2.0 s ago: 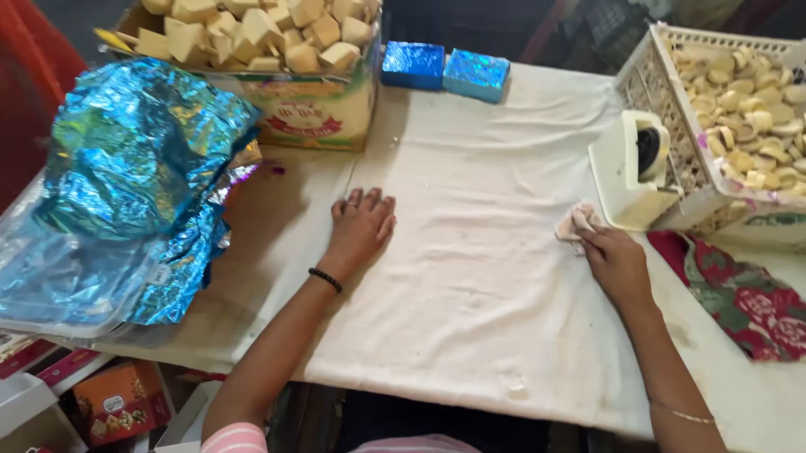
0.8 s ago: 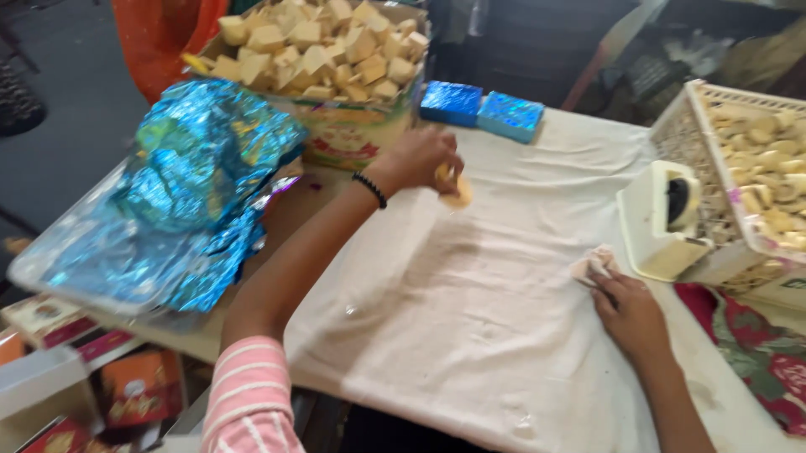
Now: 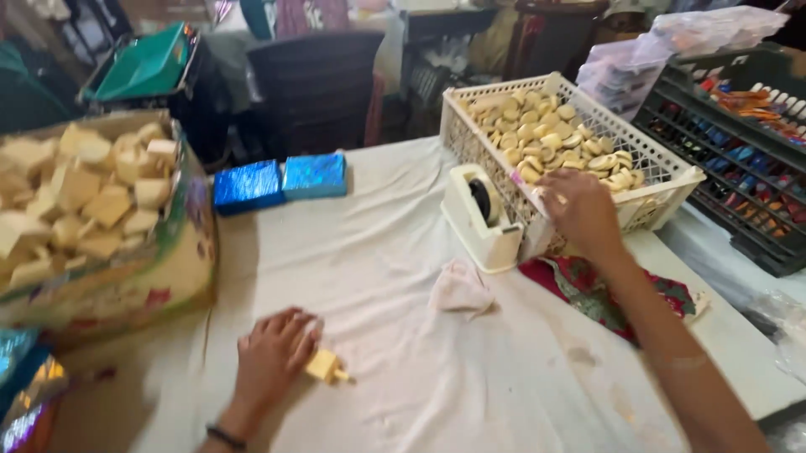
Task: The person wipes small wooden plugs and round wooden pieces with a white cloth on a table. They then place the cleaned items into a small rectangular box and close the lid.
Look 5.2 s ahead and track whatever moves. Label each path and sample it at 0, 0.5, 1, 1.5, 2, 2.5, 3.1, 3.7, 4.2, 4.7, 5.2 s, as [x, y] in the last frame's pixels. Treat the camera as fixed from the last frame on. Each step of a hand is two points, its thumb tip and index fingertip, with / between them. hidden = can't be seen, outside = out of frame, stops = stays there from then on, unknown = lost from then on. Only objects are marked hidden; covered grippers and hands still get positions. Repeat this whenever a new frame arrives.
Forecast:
wooden block with peg: [325, 366] [325, 366] [325, 366] [325, 366] [325, 366] [320, 344] [254, 341] [188, 339] stops
wooden block with peg: hidden hidden hidden hidden hidden hidden [162, 351] [173, 370] stops
handful of round wooden discs: hidden hidden [582, 140] [600, 121] [603, 120] [608, 123] [540, 139] [360, 329] [377, 345] [376, 365] [375, 384]
left hand: [314, 342]/[311, 318] [307, 330]/[313, 327] [309, 327]/[314, 329] [302, 329]/[308, 331] [305, 330]/[308, 327] [344, 359]/[337, 328] [252, 305]/[223, 279] [384, 410]/[384, 387] [357, 384]/[359, 365] [354, 384]/[355, 365] [357, 391]/[358, 354]
right hand: [543, 199]/[539, 186] [537, 184]/[541, 161] [578, 126]/[579, 124] [611, 109]/[601, 110] [618, 105]/[602, 108] [624, 102]/[609, 108] [541, 144]/[543, 141] [383, 341]/[376, 334] [413, 346]/[402, 348] [415, 349]/[400, 356] [400, 343]/[387, 338]

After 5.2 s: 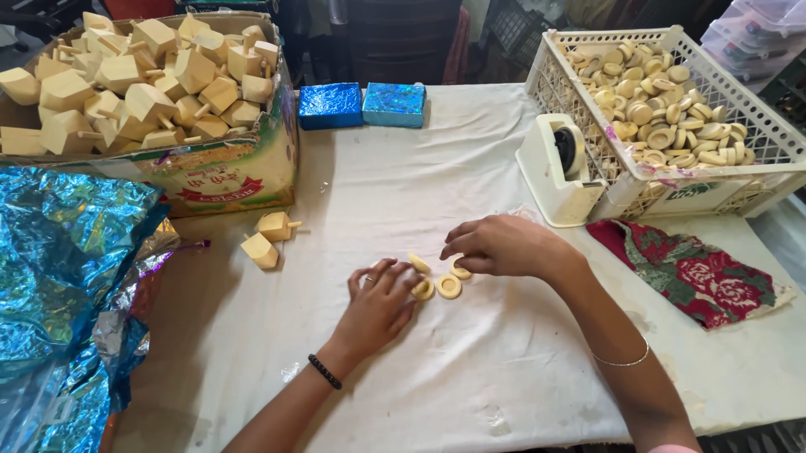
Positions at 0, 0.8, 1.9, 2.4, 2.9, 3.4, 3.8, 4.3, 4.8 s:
handful of round wooden discs: [440, 279] [440, 279] [440, 304] [456, 287] [461, 290] [476, 296] stops
round wooden disc: hidden hidden hidden hidden hidden [443, 245] [437, 233] [439, 223] [441, 225]
left hand: [410, 307]/[415, 274] [408, 299]/[402, 258] [415, 309]/[420, 275] [415, 310]/[420, 283] [415, 310]/[420, 282] [416, 309]/[421, 281] [416, 308]/[421, 282] [415, 309]/[422, 281] [417, 309]/[427, 284]
right hand: [461, 265]/[448, 260] [474, 260]/[455, 254] [454, 310]/[443, 304] [454, 272]/[446, 266] [456, 287]/[444, 273] [446, 255]/[449, 237] [439, 240]/[443, 220] [443, 213]/[449, 209] [443, 282]/[452, 252]

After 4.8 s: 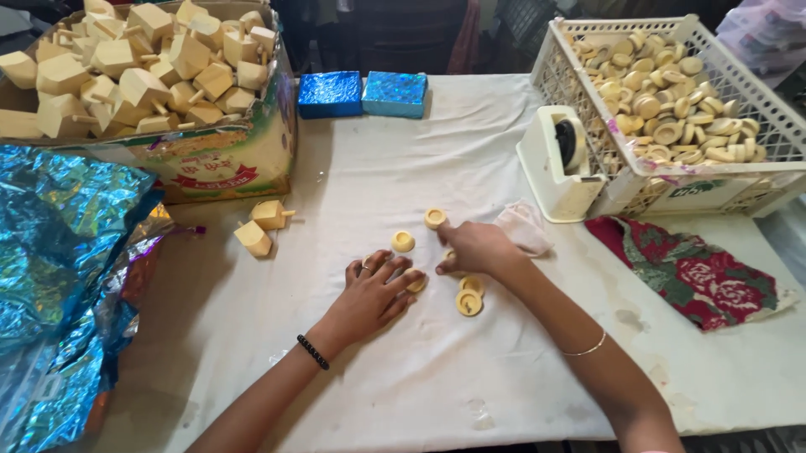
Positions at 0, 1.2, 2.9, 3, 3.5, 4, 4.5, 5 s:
handful of round wooden discs: [469, 292] [462, 295] [411, 243] [412, 243] [411, 251] [417, 251] [413, 247] [528, 177]
left hand: [408, 301]/[419, 276] [411, 251]/[405, 237] [415, 249]/[411, 235] [417, 254]/[411, 239] [415, 259]/[409, 244] [422, 262]/[418, 241] [425, 266]/[432, 246] [427, 268]/[431, 244]
right hand: [436, 274]/[446, 244] [466, 314]/[453, 270] [785, 146]/outside [738, 98]/outside outside [776, 84]/[798, 44] [412, 219]/[376, 230] [554, 163]/[537, 160]

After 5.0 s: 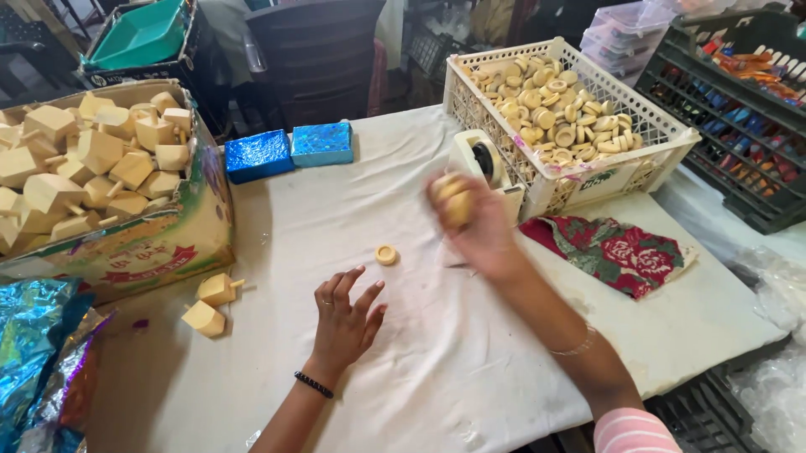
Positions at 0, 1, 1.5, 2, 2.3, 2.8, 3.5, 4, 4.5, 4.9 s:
small white cloth: [451, 255] [451, 255] [451, 255] [445, 260] [443, 250] [448, 254] [447, 240] [456, 239] [383, 331] [376, 316]
wooden block with peg: [217, 289] [217, 289] [217, 289] [217, 289] [217, 289] [217, 291] [303, 307] [340, 329] stops
left hand: [383, 304]/[381, 281] [374, 297]/[380, 275] [368, 293]/[376, 277] [383, 262]/[373, 230] [316, 248]/[297, 228] [240, 298]/[217, 270] [319, 310]/[309, 277] [358, 336]/[355, 299] [366, 340]/[363, 311] [366, 339]/[360, 310]
right hand: [474, 183]/[458, 182] [631, 94]/[626, 81] [561, 116]/[552, 113] [441, 266]/[434, 241] [447, 249]/[440, 236] [449, 256]/[445, 248] [448, 241]/[446, 235] [457, 225]/[453, 220] [398, 327]/[377, 293] [393, 336]/[366, 326]

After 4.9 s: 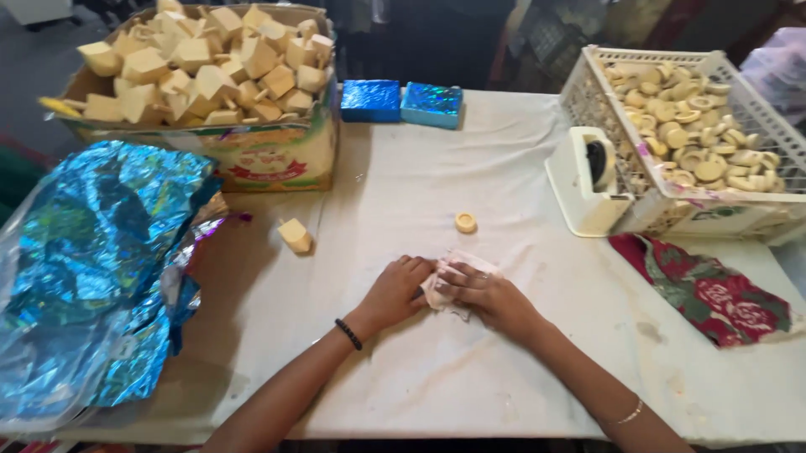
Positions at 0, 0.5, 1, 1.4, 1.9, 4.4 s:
small white cloth: [456, 279] [457, 276] [458, 283] [459, 283] [474, 270] [454, 284]
left hand: [434, 299]/[436, 272] [435, 298]/[432, 271] [434, 305]/[433, 283] [436, 313]/[451, 262] [427, 307]/[433, 266] unknown
right hand: [461, 305]/[440, 287] [471, 295]/[458, 283] [475, 295]/[460, 282] [475, 298]/[456, 287] [491, 296]/[470, 276] [472, 291]/[459, 281]

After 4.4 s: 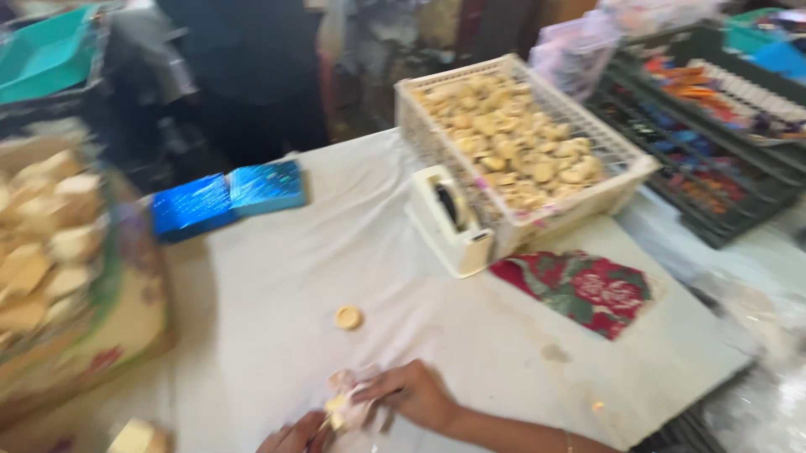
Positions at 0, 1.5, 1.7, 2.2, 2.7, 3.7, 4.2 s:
small white cloth: [354, 398] [332, 427] [342, 427] [351, 398] [341, 416] [348, 415] [341, 407]
right hand: [376, 400]/[357, 397] [353, 426]/[323, 416] [357, 416]/[327, 407] [367, 390]/[346, 375] [355, 421]/[336, 404] [376, 405]/[348, 396] [343, 443]/[329, 411]

